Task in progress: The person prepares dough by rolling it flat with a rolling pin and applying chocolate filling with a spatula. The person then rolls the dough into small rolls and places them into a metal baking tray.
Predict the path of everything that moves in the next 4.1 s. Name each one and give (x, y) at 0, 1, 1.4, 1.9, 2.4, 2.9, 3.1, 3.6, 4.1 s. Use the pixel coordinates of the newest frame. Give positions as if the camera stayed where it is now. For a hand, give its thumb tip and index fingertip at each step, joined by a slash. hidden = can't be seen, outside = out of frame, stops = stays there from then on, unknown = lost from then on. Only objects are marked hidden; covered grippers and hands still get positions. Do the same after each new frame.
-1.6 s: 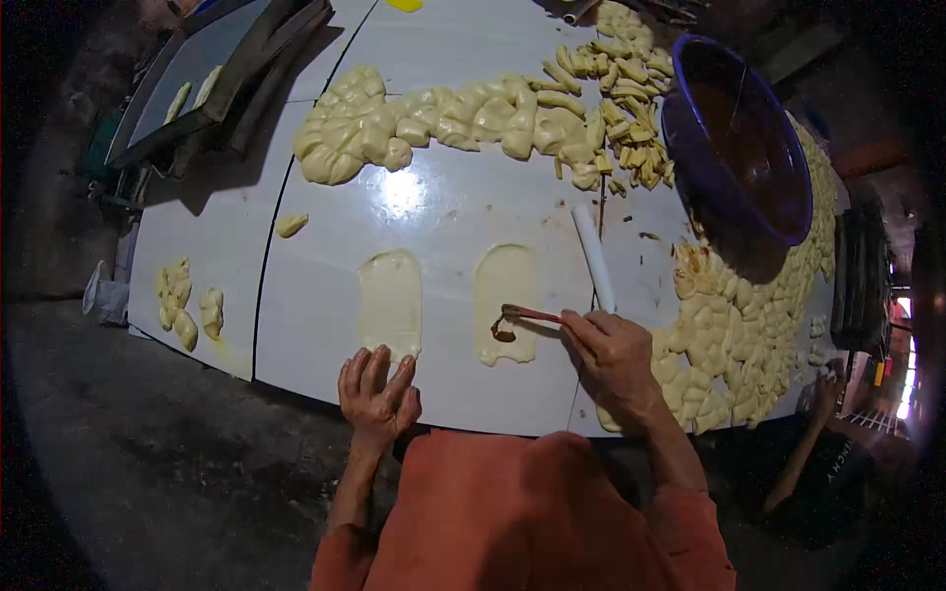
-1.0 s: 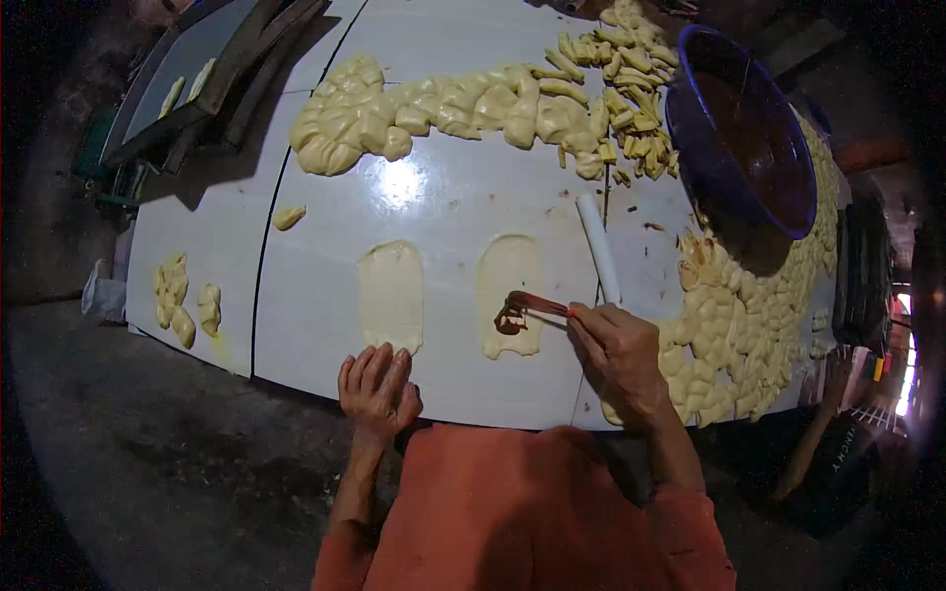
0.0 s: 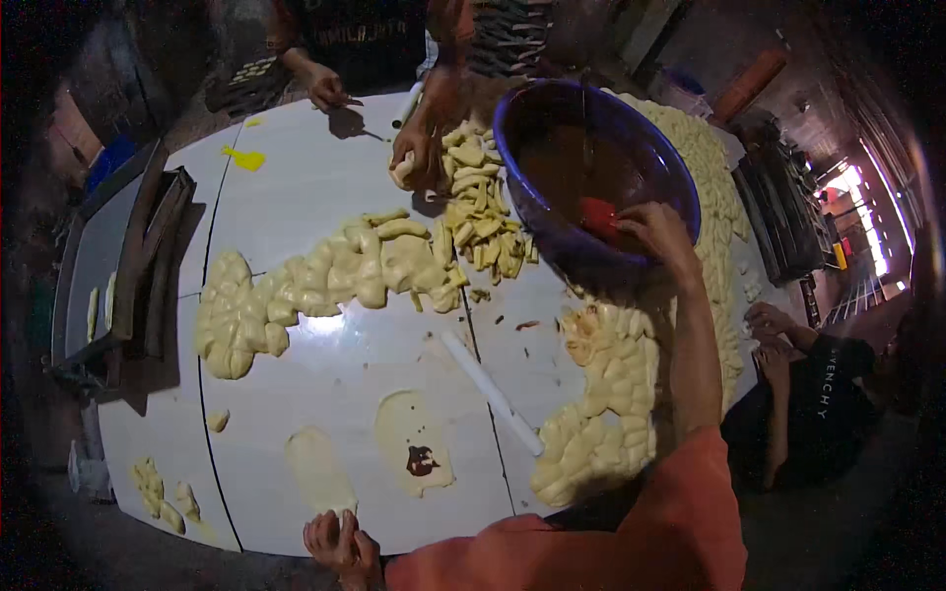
red spatula: (615, 223) (619, 234) (458, 402) (354, 461) (366, 487) (374, 483) (377, 474) (525, 338) (643, 269)
left hand: (351, 535)/(342, 516) (355, 531)/(341, 512) (366, 524)/(352, 505) (373, 524)/(357, 508) (382, 521)/(348, 487) (372, 521)/(334, 485) (372, 521)/(340, 487) (355, 521)/(341, 502) (347, 520)/(339, 506)
right hand: (615, 227)/(619, 217) (619, 227)/(616, 229) (468, 406)/(463, 390) (380, 474)/(365, 462) (373, 497)/(378, 480) (383, 492)/(392, 478) (385, 484)/(395, 466) (535, 357)/(533, 340) (654, 282)/(653, 270)

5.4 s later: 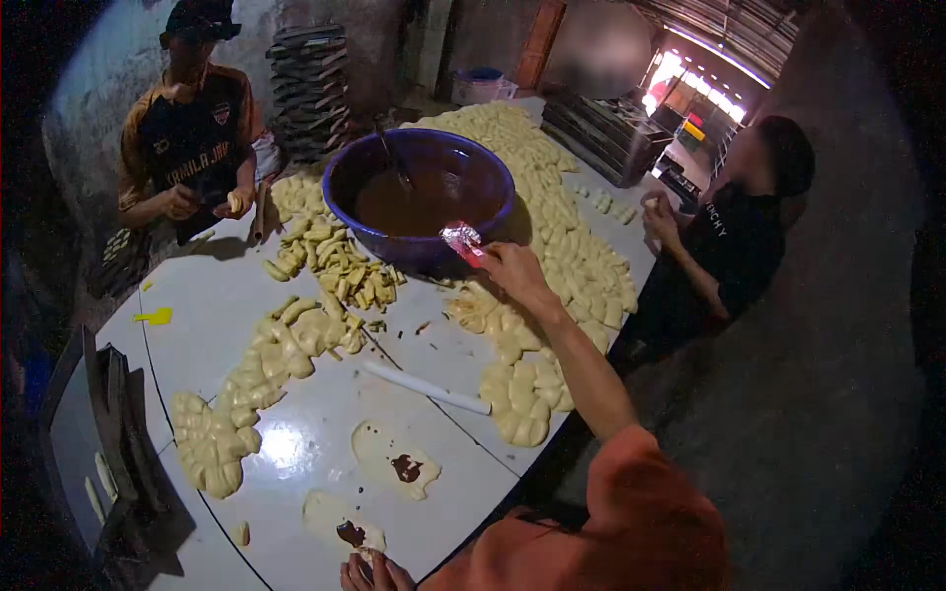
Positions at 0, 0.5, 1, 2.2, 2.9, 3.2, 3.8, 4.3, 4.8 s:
red spatula: (476, 254) (455, 312) (454, 303) hidden hidden (461, 314) stops
banana slice: hidden hidden hidden hidden hidden (373, 293) (396, 331) (409, 474) (411, 469)
left hand: (383, 562)/(372, 554) (391, 565)/(379, 555) (392, 568)/(369, 562) (375, 581)/(352, 576) (376, 582)/(356, 577) (376, 581)/(355, 576) (375, 580)/(354, 574) (372, 570)/(351, 564) (426, 506)/(416, 495)
right hand: (478, 258)/(481, 258) (454, 318)/(459, 306) (412, 322)/(413, 312) (403, 285)/(402, 276) (385, 308)/(392, 294) (370, 303)/(376, 292) (404, 337)/(402, 328) (421, 473)/(412, 468) (442, 476)/(432, 467)

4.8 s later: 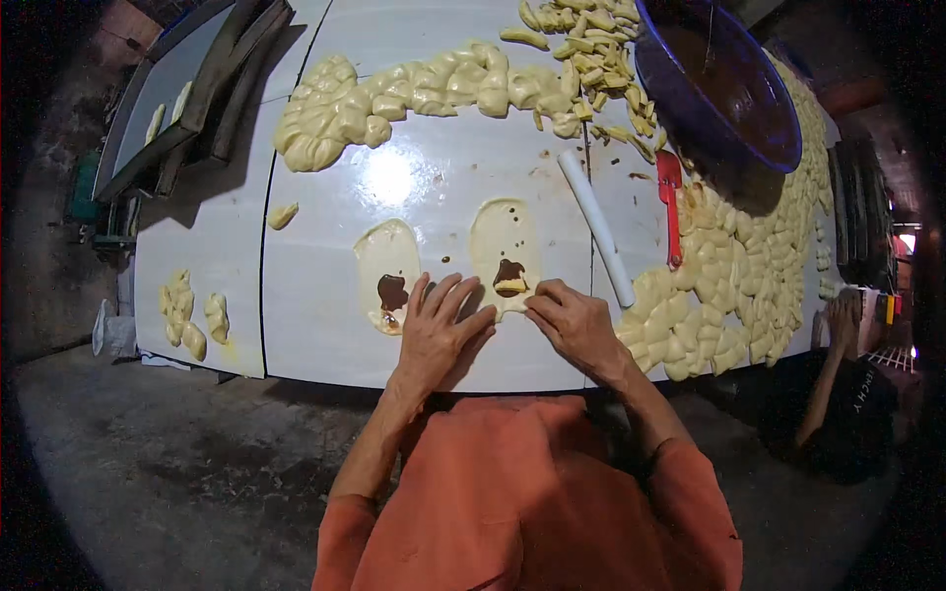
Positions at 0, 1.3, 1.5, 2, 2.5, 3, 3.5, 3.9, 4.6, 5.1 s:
dough sheet with chocolate specks: (504, 260) (504, 247) (507, 248) (508, 248) (507, 246) (505, 240) (506, 235) (503, 226) (503, 225) (503, 215)
left hand: (486, 330)/(490, 312) (492, 273)/(487, 260) (494, 287)/(497, 269) (495, 282)/(497, 264) (491, 282)/(493, 261) (488, 273)/(487, 253) (491, 267)/(495, 245) (490, 256)/(490, 225) (485, 253)/(484, 205) (483, 238)/(485, 213)
right hand: (530, 318)/(531, 302) (523, 282)/(523, 263) (518, 283)/(523, 266) (523, 284)/(524, 265) (534, 284)/(529, 257) (524, 267)/(527, 242) (525, 264)/(524, 241) (522, 253)/(523, 221) (520, 254)/(522, 206) (525, 230)/(522, 205)

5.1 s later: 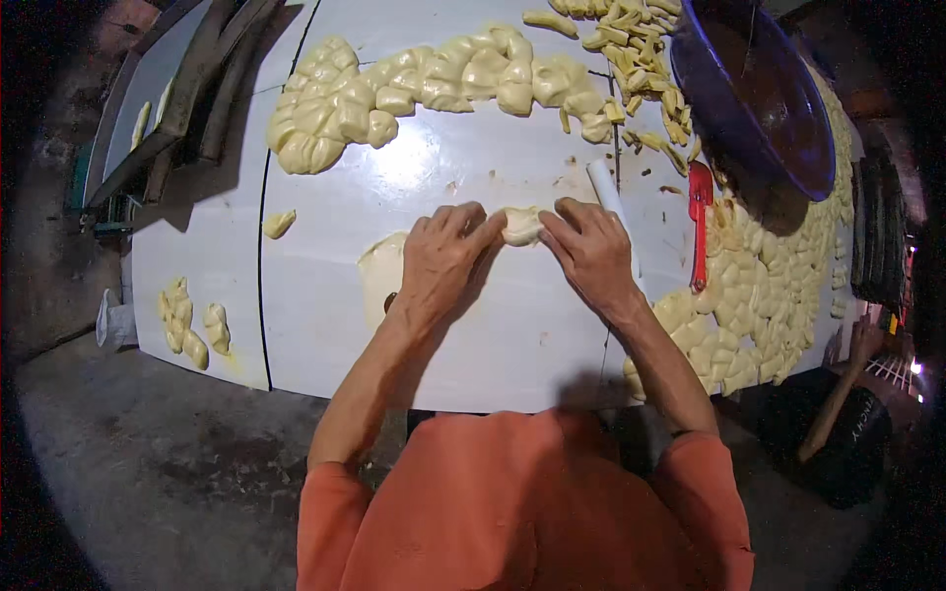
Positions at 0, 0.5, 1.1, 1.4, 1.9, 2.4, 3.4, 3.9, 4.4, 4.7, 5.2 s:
dough sheet with chocolate specks: (522, 226) (522, 221) (526, 211) (535, 283) (540, 275) (529, 284) stops
banana slice: hidden hidden hidden hidden hidden hidden hidden hidden (644, 115) (639, 129) (402, 318)
left hand: (500, 250)/(503, 224) (502, 236)/(507, 214) (508, 218)/(503, 206) (509, 291)/(511, 272) (521, 295)/(522, 274) (500, 291)/(505, 271) (400, 353)/(396, 333) (402, 356)/(405, 343) (400, 358)/(397, 338) (407, 356)/(401, 342) (410, 355)/(407, 340)
right hand: (545, 242)/(544, 215) (546, 237)/(537, 207) (546, 223)/(541, 202) (562, 289)/(552, 269) (552, 293)/(552, 263) (569, 293)/(560, 267) (488, 346)/(488, 322) (633, 169)/(639, 159) (640, 118)/(649, 112) (633, 135)/(642, 122) (408, 327)/(413, 314)

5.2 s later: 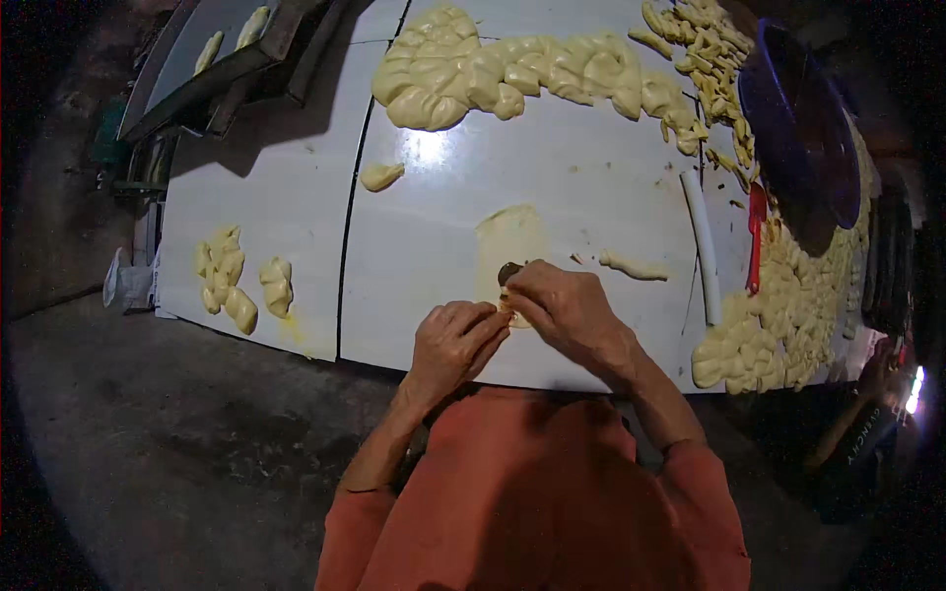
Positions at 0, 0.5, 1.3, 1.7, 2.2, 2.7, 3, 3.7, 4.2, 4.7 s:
dough sheet: (511, 263) (509, 268) (512, 261) (511, 257) (514, 252) (513, 246) (515, 241) (509, 231) (508, 221) (507, 213)
left hand: (502, 332)/(506, 316) (492, 328)/(500, 312) (483, 288)/(483, 282) (487, 293)/(490, 274) (490, 273)/(484, 259) (485, 277)/(489, 254) (495, 278)/(504, 256) (486, 263)/(492, 231) (491, 244)/(496, 209) (485, 230)/(489, 201)
right hand: (514, 302)/(518, 290) (530, 311)/(526, 293) (538, 308)/(537, 289) (536, 300)/(535, 271) (544, 266)/(549, 252) (539, 279)/(542, 258) (530, 272)/(534, 256) (530, 259)/(530, 234) (532, 241)/(529, 217) (534, 235)/(528, 205)

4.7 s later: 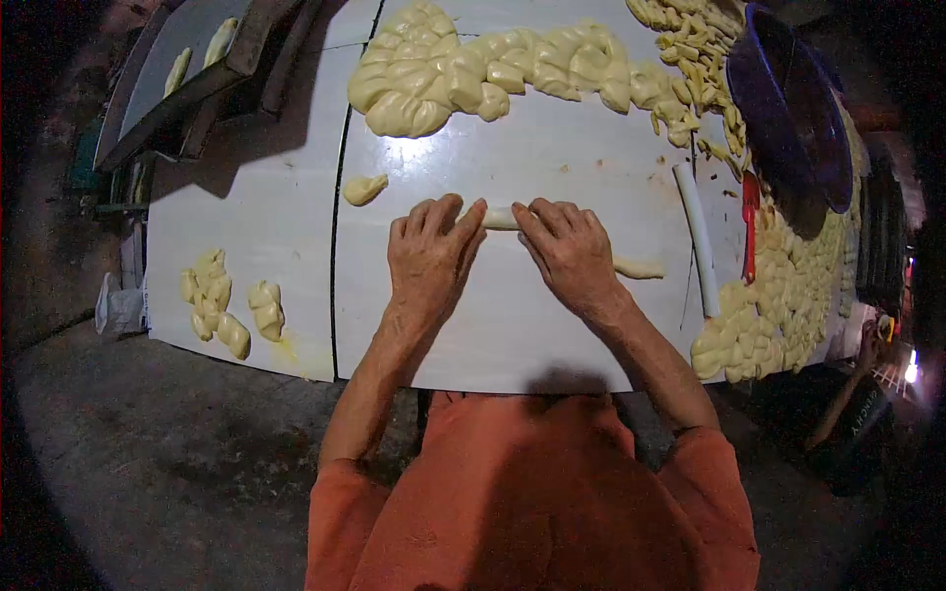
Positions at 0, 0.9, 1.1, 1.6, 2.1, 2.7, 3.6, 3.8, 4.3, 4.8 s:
dough sheet with chocolate specks: (634, 267) (634, 267) (633, 272) (635, 270) (597, 254) (111, 105) (138, 109) (135, 108) (119, 101) (119, 101)
dough sheet: (500, 219) (650, 254) (652, 259) (655, 258) (602, 246) (74, 126) (127, 112) (127, 110) (119, 102) (119, 102)
left hand: (478, 236)/(480, 207) (605, 257)/(613, 243) (603, 269)/(610, 252) (588, 268)/(605, 238) (551, 255)/(547, 235) (144, 114)/(140, 105) (175, 110)/(168, 108) (172, 103)/(168, 104) (197, 72)/(185, 76) (225, 58)/(211, 58)
right hand: (528, 238)/(521, 208) (648, 265)/(645, 243) (638, 282)/(642, 254) (643, 279)/(644, 251) (620, 244)/(610, 227) (178, 48)/(176, 42) (181, 72)/(189, 57) (180, 73)/(187, 64) (260, 27)/(275, 12) (241, 27)/(259, 13)

